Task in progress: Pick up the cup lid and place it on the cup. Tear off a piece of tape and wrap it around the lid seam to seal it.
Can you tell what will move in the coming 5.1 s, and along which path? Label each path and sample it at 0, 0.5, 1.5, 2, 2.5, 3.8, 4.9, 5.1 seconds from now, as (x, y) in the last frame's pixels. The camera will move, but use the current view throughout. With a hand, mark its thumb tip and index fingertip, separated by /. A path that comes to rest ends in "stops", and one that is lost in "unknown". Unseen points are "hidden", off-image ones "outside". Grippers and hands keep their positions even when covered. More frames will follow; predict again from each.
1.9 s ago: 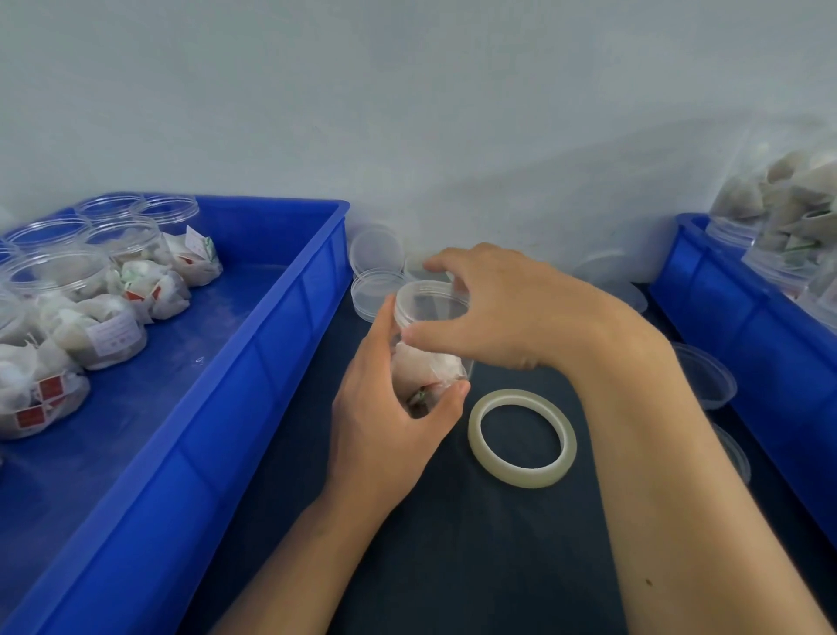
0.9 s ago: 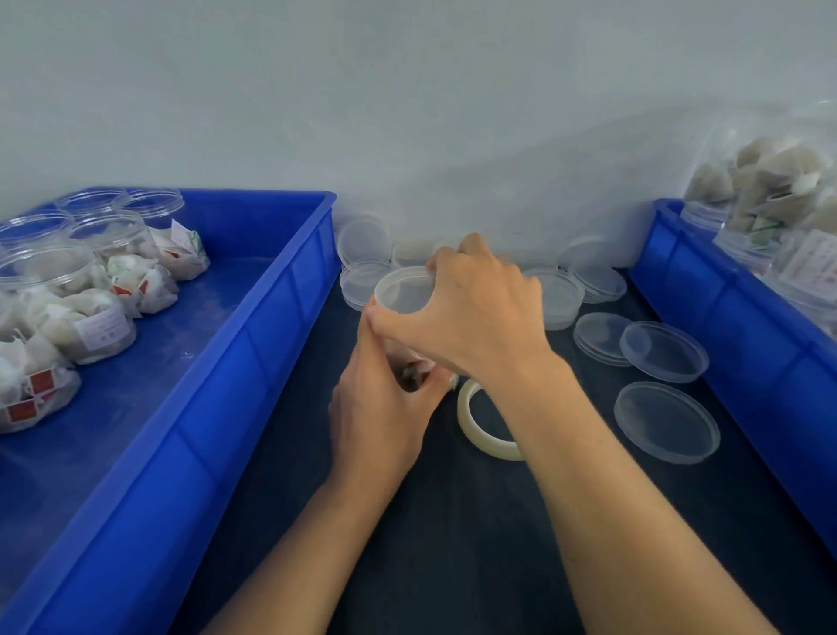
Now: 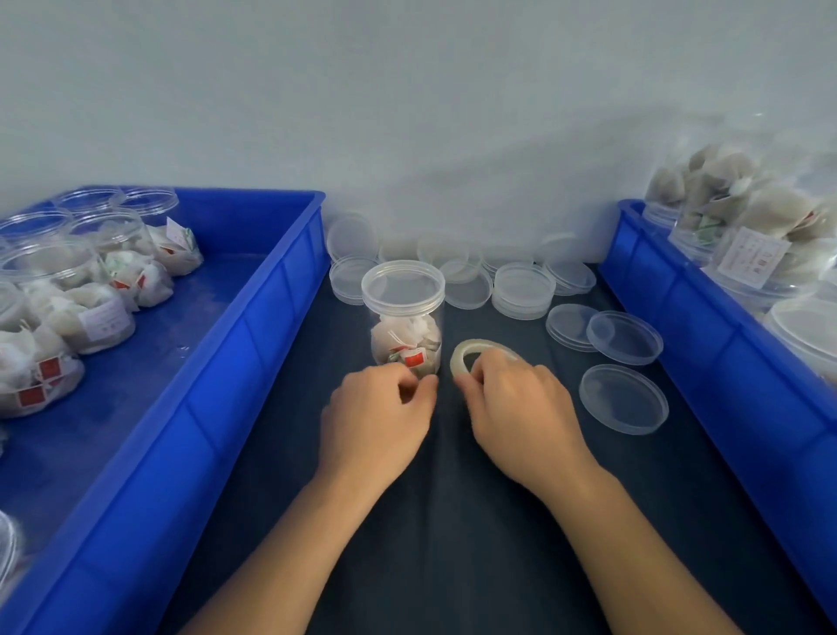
clear plastic jar of tea bags: (405, 331) (405, 331) (405, 331) (405, 331) (405, 331) (405, 331) (425, 344) (426, 346)
clear round plastic lid: (403, 285) (403, 285) (403, 285) (403, 285) (403, 285) (403, 285) (430, 296) (429, 298)
roll of clear tape: (489, 371) (475, 350) (471, 357) (473, 353) (476, 353) (470, 359) hidden hidden
left hand: (432, 374)/(418, 400) (457, 366)/(455, 342) (441, 364)/(443, 361) (456, 367)/(447, 347) (445, 364)/(449, 360) (423, 345)/(423, 347) (453, 365)/(397, 281) (452, 368)/(408, 284)
right hand: (463, 369)/(486, 390) (474, 363)/(473, 381) (477, 371)/(478, 386) (480, 364)/(481, 380) (481, 361)/(483, 378) (468, 360)/(448, 346) (480, 325)/(483, 344) (480, 324)/(485, 345)

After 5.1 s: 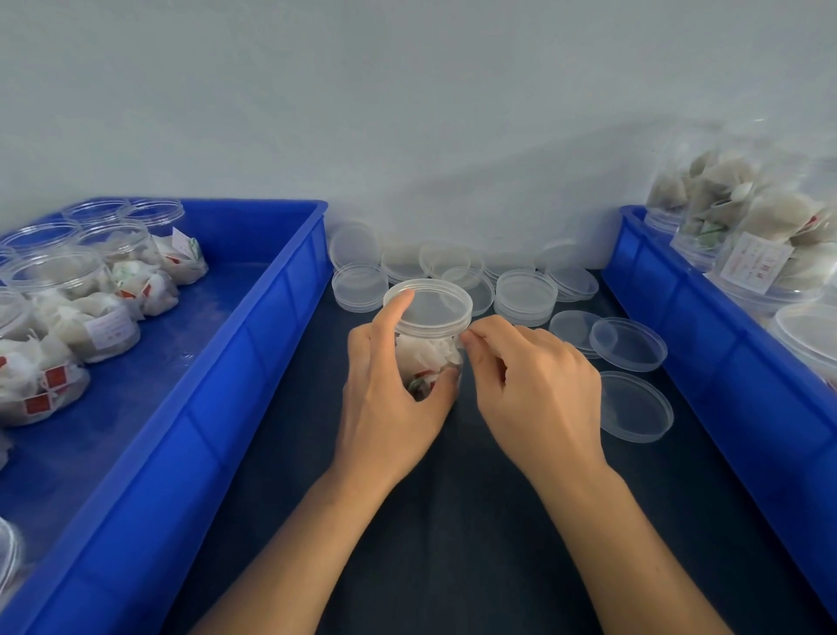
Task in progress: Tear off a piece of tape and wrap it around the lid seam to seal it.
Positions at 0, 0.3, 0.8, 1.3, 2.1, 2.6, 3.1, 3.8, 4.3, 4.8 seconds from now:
clear plastic jar of tea bags: (426, 354) (429, 354) (428, 360) (427, 364) (427, 372) (427, 374) (428, 374) (428, 399) (425, 402) (428, 394)
clear round plastic lid: (429, 305) (433, 306) (431, 311) (433, 315) (429, 322) (430, 325) (431, 325) stops
roll of clear tape: hidden hidden (497, 350) (497, 346) (494, 354) (493, 350) (496, 337) (502, 338) (507, 358) (496, 386)
left hand: (452, 375)/(408, 292) (462, 372)/(420, 300) (449, 355)/(417, 309) (460, 351)/(419, 310) (448, 361)/(413, 319) (463, 366)/(437, 307) (461, 366)/(433, 307) (440, 339)/(432, 322) (437, 341)/(406, 311) (435, 331)/(417, 291)
right hand: (480, 331)/(486, 352) (486, 334)/(494, 356) (462, 339)/(485, 348) (453, 352)/(493, 351) (452, 359)/(494, 338) (463, 371)/(491, 346) (452, 373)/(486, 325) (500, 342)/(489, 307) (485, 354)/(475, 320) (486, 348)/(474, 317)

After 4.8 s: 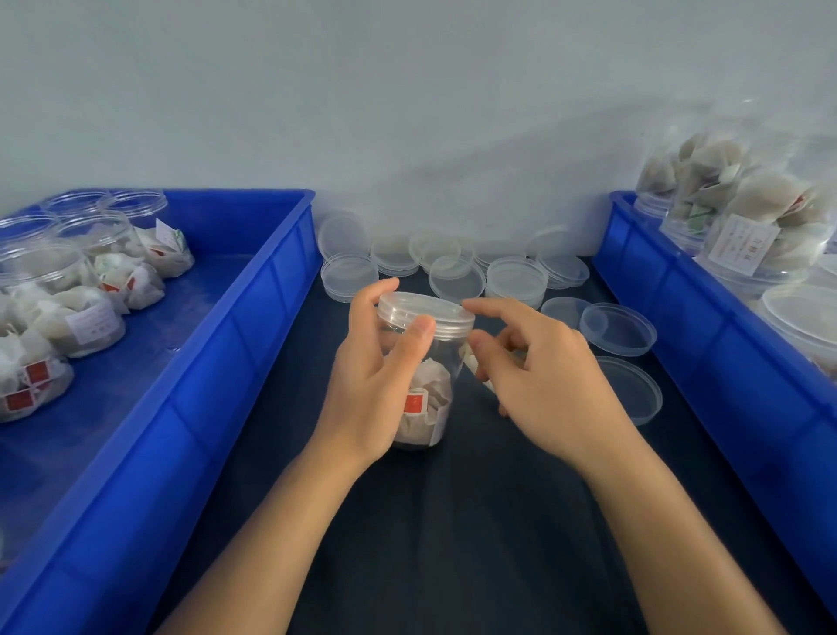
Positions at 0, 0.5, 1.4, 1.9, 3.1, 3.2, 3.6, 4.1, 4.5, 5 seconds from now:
clear plastic jar of tea bags: (417, 381) (415, 395) (411, 365) (411, 384) (418, 370) (421, 373) (412, 378) (411, 382) (413, 390) (414, 382)
roll of clear tape: (485, 372) (495, 345) (482, 343) hidden hidden hidden (487, 341) (482, 347) (486, 349) (491, 353)
left hand: (422, 317)/(404, 278) (403, 310)/(412, 294) (447, 321)/(418, 313) (418, 311)/(405, 309) (459, 357)/(408, 290) (458, 357)/(412, 298) (456, 338)/(415, 318) (432, 319)/(411, 318) (417, 319)/(422, 326) (447, 332)/(406, 280)
right hand: (474, 334)/(463, 303) (476, 339)/(453, 313) (485, 343)/(451, 312) (468, 338)/(452, 311) (479, 335)/(457, 310) (479, 334)/(456, 309) (467, 334)/(448, 312) (477, 341)/(462, 302) (468, 344)/(447, 319) (463, 342)/(448, 319)

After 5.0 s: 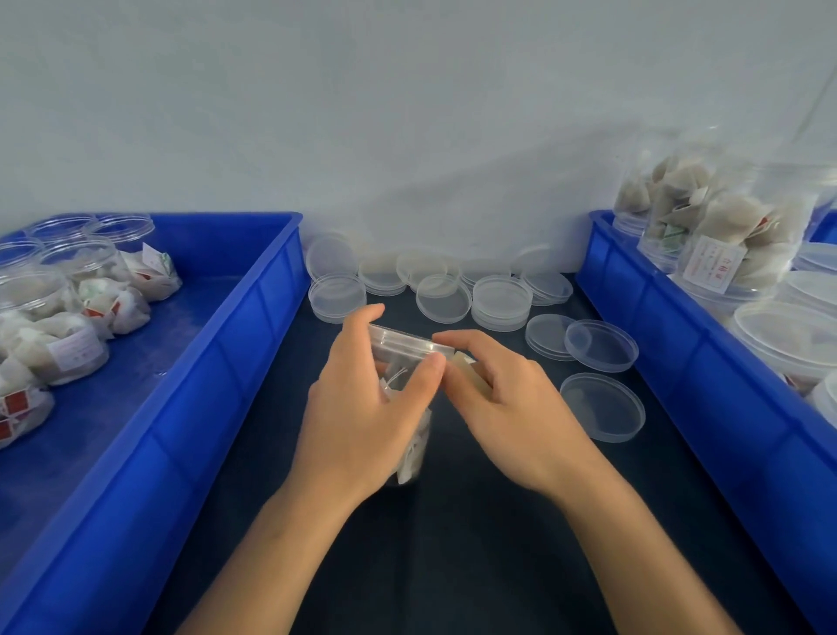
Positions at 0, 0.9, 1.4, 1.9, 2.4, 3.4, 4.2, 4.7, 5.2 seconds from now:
clear round plastic lid: (411, 344) (409, 347) (404, 342) (403, 342) (405, 348) (408, 345) (393, 337) (407, 345) (405, 344)
roll of clear tape: (475, 374) (468, 371) (464, 369) (460, 378) hidden hidden (456, 362) (462, 389) (467, 366)
left hand: (430, 356)/(390, 304) (411, 357)/(395, 312) (429, 356)/(386, 302) (420, 350)/(388, 303) (415, 362)/(389, 306) (407, 348)/(386, 322) (407, 343)/(375, 304) (415, 353)/(390, 305) (422, 350)/(374, 305)
right hand: (446, 365)/(432, 342) (452, 368)/(431, 337) (446, 366)/(426, 338) (459, 367)/(443, 325) (450, 374)/(428, 344) (456, 364)/(431, 335) (454, 358)/(435, 323) (457, 364)/(441, 336) (447, 358)/(435, 340)

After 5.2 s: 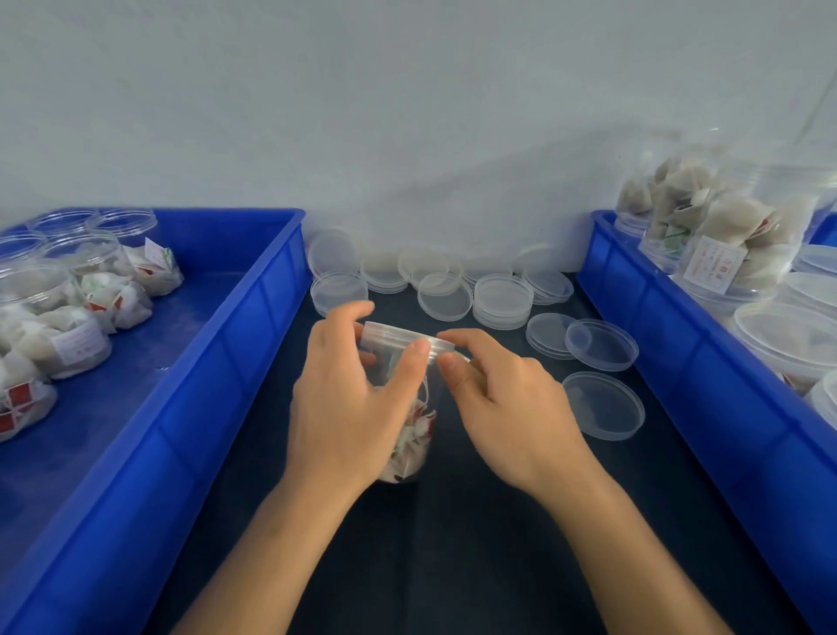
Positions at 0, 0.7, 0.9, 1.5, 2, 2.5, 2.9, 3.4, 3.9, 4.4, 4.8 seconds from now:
roll of clear tape: (469, 363) (471, 369) (472, 371) (473, 376) (464, 388) (480, 390) (480, 385) (480, 379) (476, 375) (481, 375) (483, 378)
left hand: (426, 346)/(378, 302) (412, 346)/(395, 311) (401, 344)/(398, 320) (418, 346)/(387, 306) (400, 343)/(392, 318) (408, 348)/(390, 303) (430, 354)/(391, 311) (410, 346)/(395, 320) (429, 356)/(391, 303) (417, 349)/(390, 313) (409, 350)/(393, 318)
right hand: (450, 355)/(438, 337) (450, 359)/(441, 337) (448, 362)/(433, 348) (444, 356)/(431, 342) (451, 363)/(444, 331) (448, 363)/(435, 353) (457, 366)/(431, 353) (449, 358)/(437, 347) (445, 355)/(445, 355) (458, 362)/(441, 348) (450, 360)/(436, 345)

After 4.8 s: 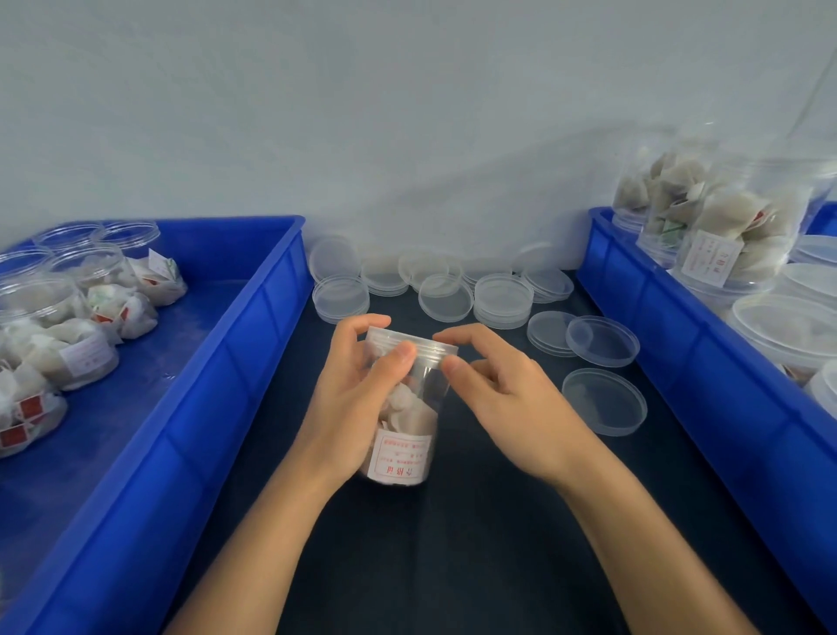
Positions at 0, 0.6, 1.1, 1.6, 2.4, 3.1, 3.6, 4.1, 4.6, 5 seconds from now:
clear plastic jar of tea bags: (403, 414) (401, 417) (394, 416) (389, 417) (385, 424) (375, 402) (406, 427) (423, 427) stops
clear round plastic lid: (411, 344) (407, 345) (407, 346) (403, 348) (396, 350) (374, 320) (404, 353) (422, 351) stops
roll of clear tape: (484, 378) (486, 382) (475, 397) (465, 390) (479, 383) (500, 367) (468, 423) hidden hidden hidden
left hand: (410, 353)/(394, 321) (438, 362)/(396, 316) (452, 377)/(393, 321) (445, 374)/(394, 324) (436, 380)/(389, 336) (361, 329)/(409, 347) (424, 368)/(405, 345) (394, 339)/(407, 349) (393, 342)/(407, 349) (411, 353)/(408, 349)
right hand: (451, 361)/(436, 347) (451, 364)/(461, 340) (450, 372)/(503, 409) (451, 369)/(499, 402) (447, 372)/(490, 398) (497, 342)/(531, 385) (464, 392)/(448, 403) (419, 368)/(428, 325) (454, 353)/(442, 307) (444, 365)/(444, 305)

